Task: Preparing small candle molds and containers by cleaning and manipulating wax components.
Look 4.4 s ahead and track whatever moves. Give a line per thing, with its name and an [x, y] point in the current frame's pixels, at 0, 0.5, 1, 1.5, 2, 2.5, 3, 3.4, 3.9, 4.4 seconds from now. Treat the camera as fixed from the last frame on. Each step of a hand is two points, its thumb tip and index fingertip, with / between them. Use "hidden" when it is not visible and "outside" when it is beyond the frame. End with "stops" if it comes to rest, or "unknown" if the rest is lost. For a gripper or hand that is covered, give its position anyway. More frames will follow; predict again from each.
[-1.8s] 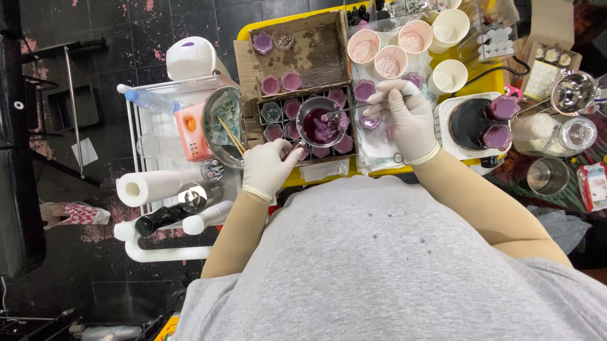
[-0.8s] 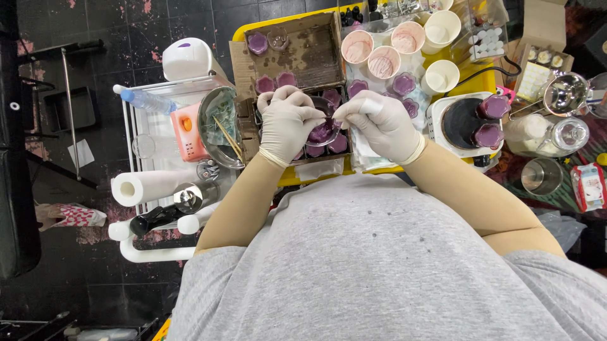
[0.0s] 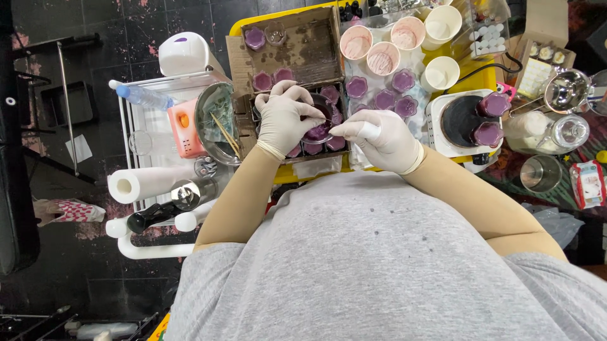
thin metal spatula: [332, 128] [355, 125] [348, 92] [355, 91] stops
left hand: [320, 126]/[321, 119] [313, 129]/[311, 109] [304, 125]/[280, 81] [307, 128]/[278, 85] [303, 139]/[277, 86] [299, 147]/[274, 90] [295, 153]/[299, 123] [291, 157]/[294, 129] [280, 142]/[289, 115] [278, 135]/[296, 116]
right hand: [349, 135]/[335, 132] [372, 129]/[362, 127] [332, 155]/[325, 143] [333, 146]/[331, 141] [336, 145]/[336, 142] stops

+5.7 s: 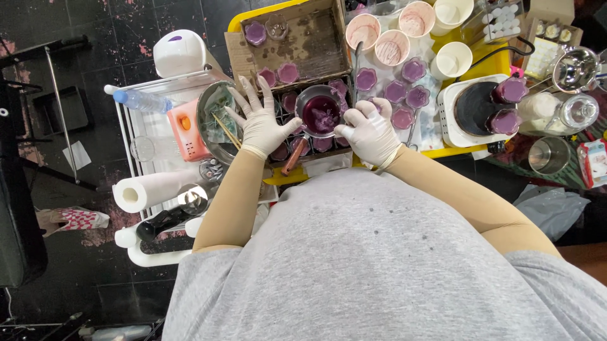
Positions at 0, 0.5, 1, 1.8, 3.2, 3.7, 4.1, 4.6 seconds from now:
thin metal spatula: [356, 78] [358, 78] [357, 78] [354, 76] [430, 66] [562, 119] [545, 136] [483, 114]
small flower-shaped glass with purple wax: [510, 90] [510, 90] [510, 90] [510, 90] [510, 90] [510, 90] [510, 90] [435, 91]
left hand: [303, 124]/[260, 76] [293, 130]/[249, 78] [302, 140]/[254, 72] [303, 126]/[246, 69] [325, 142]/[311, 109] [420, 108]/[442, 85] [412, 89]/[452, 103] [378, 110]/[403, 104]
right hand: [343, 135]/[339, 134] [343, 136]/[340, 134] [342, 135]/[339, 134] [349, 134]/[339, 134] [412, 119]/[410, 115] [588, 132]/[596, 132] [576, 132]/[581, 129] [502, 119]/[506, 113]

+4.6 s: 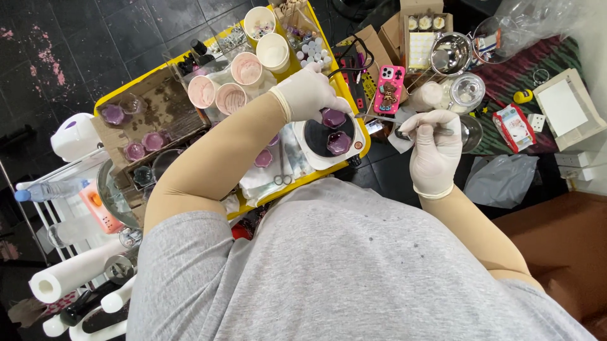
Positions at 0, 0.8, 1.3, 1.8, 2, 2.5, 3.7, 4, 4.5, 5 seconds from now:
thin metal spatula: [406, 122] [384, 119] [362, 123] [341, 130] [333, 134] [313, 143] [326, 147] [326, 145] stops
small flower-shaped glass with purple wax: [334, 116] [321, 117] [277, 138] [215, 193] [192, 206] [188, 210] [288, 169] [295, 163] [297, 163] [287, 166]
left hand: [322, 122]/[345, 115] [322, 128]/[329, 103] [320, 140]/[319, 109] [306, 159]/[302, 128] [302, 162]/[295, 130] [295, 163]/[283, 132] [316, 162]/[309, 141] [316, 160]/[305, 141] [319, 161]/[306, 143] [311, 165]/[302, 145]
right hand: [422, 126]/[425, 119] [406, 125]/[408, 119] [395, 133]/[397, 122] [368, 130]/[371, 121] [359, 131]/[362, 121] [327, 141]/[331, 133] [334, 140]/[328, 140] [331, 139]/[326, 139] [327, 143]/[320, 141] [333, 135]/[328, 130]

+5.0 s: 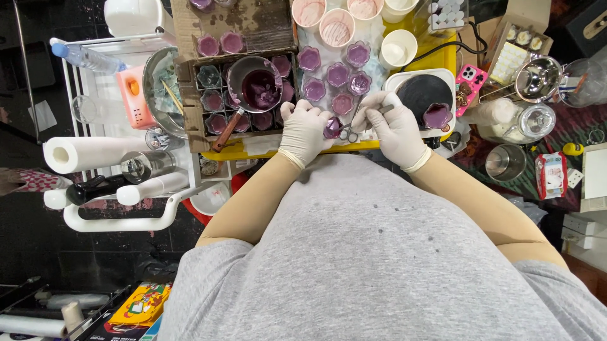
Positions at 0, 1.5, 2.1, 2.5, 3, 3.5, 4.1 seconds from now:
thin metal spatula: [360, 119] [345, 127] [352, 114] [352, 120] [352, 124] [350, 131] [358, 124]
right hand: [368, 111]/[363, 106] [348, 119]/[345, 121] [360, 107]/[359, 105] [362, 118]/[360, 116] [360, 124]/[358, 122] [354, 131]/[354, 131] [367, 123]/[366, 123]

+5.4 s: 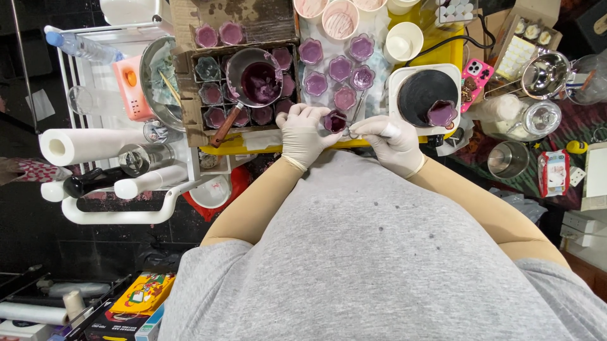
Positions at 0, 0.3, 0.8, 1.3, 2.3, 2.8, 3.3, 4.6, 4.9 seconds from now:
right hand: [361, 133]/[359, 132] [359, 137]/[356, 135] [360, 137]/[354, 136] [360, 141]/[355, 141] [354, 142]/[345, 139] [351, 139]/[347, 136] [352, 143]/[347, 138] [352, 146]/[347, 141] [354, 139]/[349, 136]

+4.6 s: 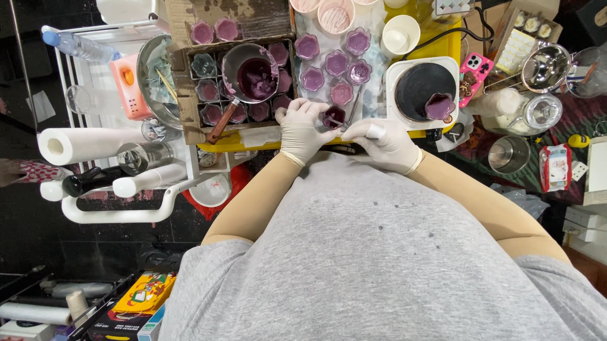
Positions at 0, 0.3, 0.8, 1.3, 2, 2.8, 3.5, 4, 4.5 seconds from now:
thin metal spatula: [345, 126] [347, 125] [342, 131] [342, 134] [369, 115] [301, 63] stops
small flower-shaped glass with purple wax: [333, 117] [333, 118] [334, 118] [334, 118] [331, 121] [260, 81] [262, 69] [267, 62] [269, 60]
left hand: [340, 134]/[326, 109] [339, 134]/[327, 108] [339, 134]/[326, 109] [339, 135]/[327, 109] [338, 134]/[326, 113] [274, 95]/[255, 72] [261, 90]/[246, 55] [252, 85]/[247, 50] [257, 81]/[250, 40]
right hand: [352, 142]/[348, 136] [355, 135]/[349, 131] [350, 144]/[345, 142] [350, 151]/[343, 146] [386, 111]/[377, 107] [331, 57]/[322, 53] [329, 54]/[320, 48] [323, 58]/[315, 52] [323, 58]/[317, 50]

